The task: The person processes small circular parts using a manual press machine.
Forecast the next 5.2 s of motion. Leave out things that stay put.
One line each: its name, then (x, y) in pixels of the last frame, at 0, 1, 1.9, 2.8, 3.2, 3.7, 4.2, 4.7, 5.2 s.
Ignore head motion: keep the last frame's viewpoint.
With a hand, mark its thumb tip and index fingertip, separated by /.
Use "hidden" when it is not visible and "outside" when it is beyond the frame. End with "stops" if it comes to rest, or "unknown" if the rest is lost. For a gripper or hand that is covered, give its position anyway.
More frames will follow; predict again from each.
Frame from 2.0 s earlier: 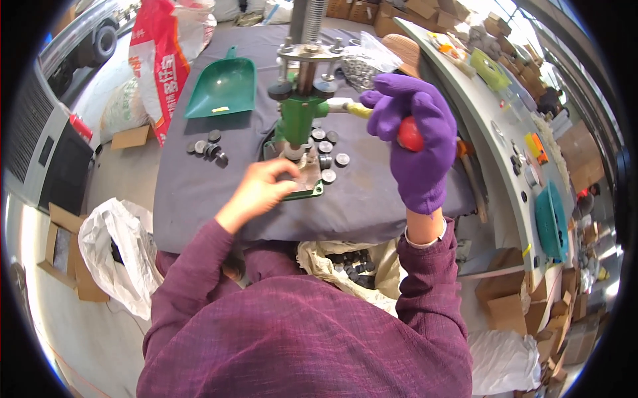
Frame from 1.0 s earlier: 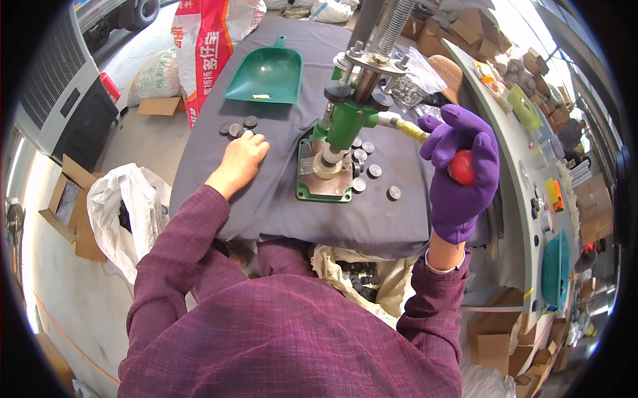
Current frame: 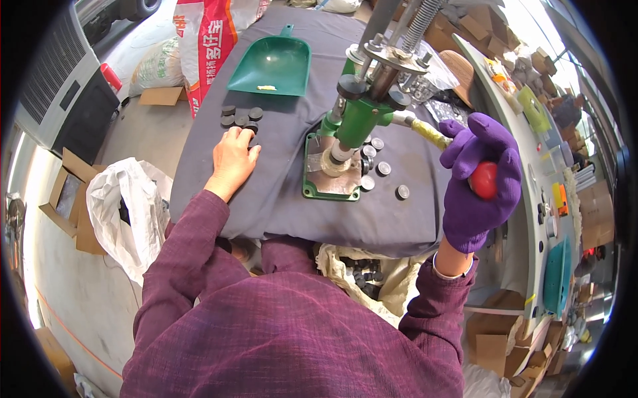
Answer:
press lever with red ball knob: (435, 136) (426, 148) (432, 165) (419, 156) (420, 152) (419, 152) (419, 149) (436, 137) (434, 136)
small dark round cap: (251, 126) (251, 126) (251, 126) (251, 126) (285, 163) (275, 176) (292, 168) (311, 159) (327, 156)
left hand: (257, 148)/(252, 137) (338, 166)/(323, 126) (328, 160)/(321, 126) (242, 112)/(235, 102) (258, 120)/(258, 104) (266, 124)/(269, 109) (272, 188)/(277, 170) (315, 170)/(310, 126) (336, 167)/(322, 124)
right hand: (515, 160)/(475, 117) (497, 198)/(463, 157) (412, 219)/(408, 202) (450, 215)/(431, 190) (455, 212)/(433, 188) (457, 213)/(432, 193) (454, 211)/(434, 191) (501, 146)/(465, 114) (504, 147)/(472, 104)

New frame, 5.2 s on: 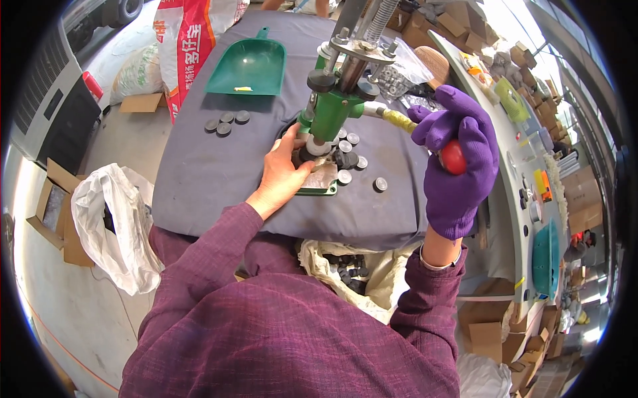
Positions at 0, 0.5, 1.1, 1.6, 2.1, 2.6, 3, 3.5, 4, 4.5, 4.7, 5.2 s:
press lever with red ball knob: (404, 122) (395, 131) (397, 136) (423, 124) (429, 125) (406, 122) (391, 138) (396, 140) (409, 121) (421, 127) (407, 122) (409, 125)
small dark round cap: (242, 116) (242, 116) hidden hidden (266, 135) (307, 155) (306, 152) hidden hidden hidden hidden hidden
small dark round cap: (227, 117) (227, 117) (227, 117) (227, 117) (227, 117) (227, 117) (227, 117) (244, 125) (264, 135) (287, 146) (285, 160) (306, 155)
left hand: (313, 164)/(297, 122) (316, 163)/(297, 123) (227, 126)/(230, 109) (244, 137)/(249, 128) (270, 145)/(264, 120) (309, 164)/(299, 128) (314, 160)/(297, 123) (230, 116)/(227, 103) (236, 120)/(235, 111) (281, 157)/(279, 125) (286, 168)/(279, 134) (310, 162)/(295, 125)
right hand: (474, 127)/(440, 90) (463, 171)/(431, 131) (384, 179)/(381, 152) (413, 158)/(403, 139) (467, 132)/(446, 98) (467, 121)/(435, 94) (431, 194)/(403, 178) (399, 195)/(390, 168) (430, 138)/(417, 118) (450, 142)/(434, 113) (456, 126)/(429, 96) (463, 126)/(436, 98)

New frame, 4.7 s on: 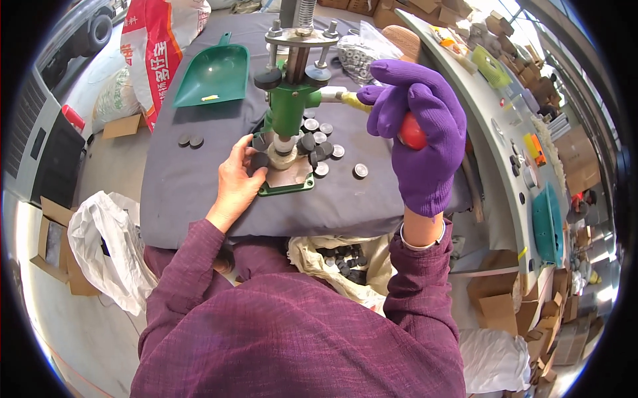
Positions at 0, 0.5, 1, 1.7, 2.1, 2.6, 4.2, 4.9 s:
press lever with red ball knob: (359, 101) (360, 103) (353, 134) (352, 108) (354, 106) (346, 109) (350, 108) (346, 131)
small dark round cap: (259, 161) (279, 152) hidden hidden hidden hidden hidden hidden
small dark round cap: (196, 141) (196, 141) (196, 141) (226, 149) (272, 158) (276, 152) hidden hidden
small dark round cap: (183, 140) (183, 140) (183, 140) (183, 140) (183, 140) (183, 140) (274, 151) hidden
left hand: (262, 169)/(250, 136) (285, 159)/(265, 124) (269, 157)/(259, 124) (227, 156)/(226, 142) (275, 166)/(265, 128) (289, 158)/(265, 120) (288, 157)/(262, 120) (279, 168)/(267, 133)
right hand: (415, 96)/(379, 69) (423, 94)/(387, 70) (372, 206)/(356, 195) (430, 112)/(389, 83) (429, 101)/(386, 76) (425, 128)/(384, 106) (428, 115)/(389, 94) (384, 194)/(363, 175)

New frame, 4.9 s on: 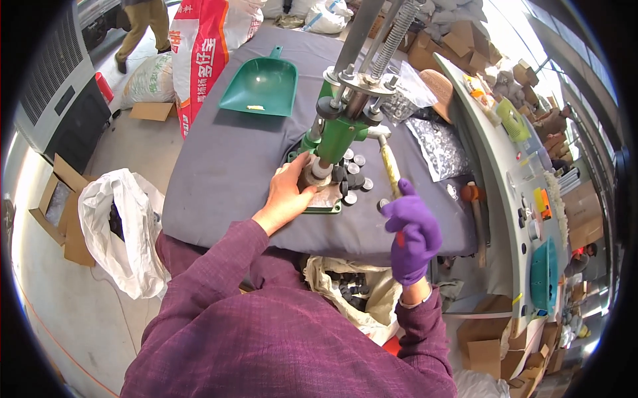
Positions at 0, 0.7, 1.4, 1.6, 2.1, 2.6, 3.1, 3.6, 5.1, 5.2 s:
press lever with red ball knob: (392, 169) (416, 103) stops
left hand: (310, 188)/(305, 152) (303, 191)/(302, 162) (304, 194)/(301, 163) (304, 189)/(303, 159) (304, 189)/(304, 162) (301, 188)/(304, 162) (297, 189)/(300, 166) (329, 227)/(335, 205) (345, 231)/(352, 202) (345, 232)/(352, 203)
right hand: (414, 228)/(397, 209) (392, 123)/(409, 107) (313, 174)/(319, 154) (335, 166)/(338, 153) (322, 157)/(324, 154) (332, 146)/(336, 140) (312, 154)/(311, 146) (341, 140)/(339, 142) (334, 152)/(333, 151) (334, 153)/(335, 152)

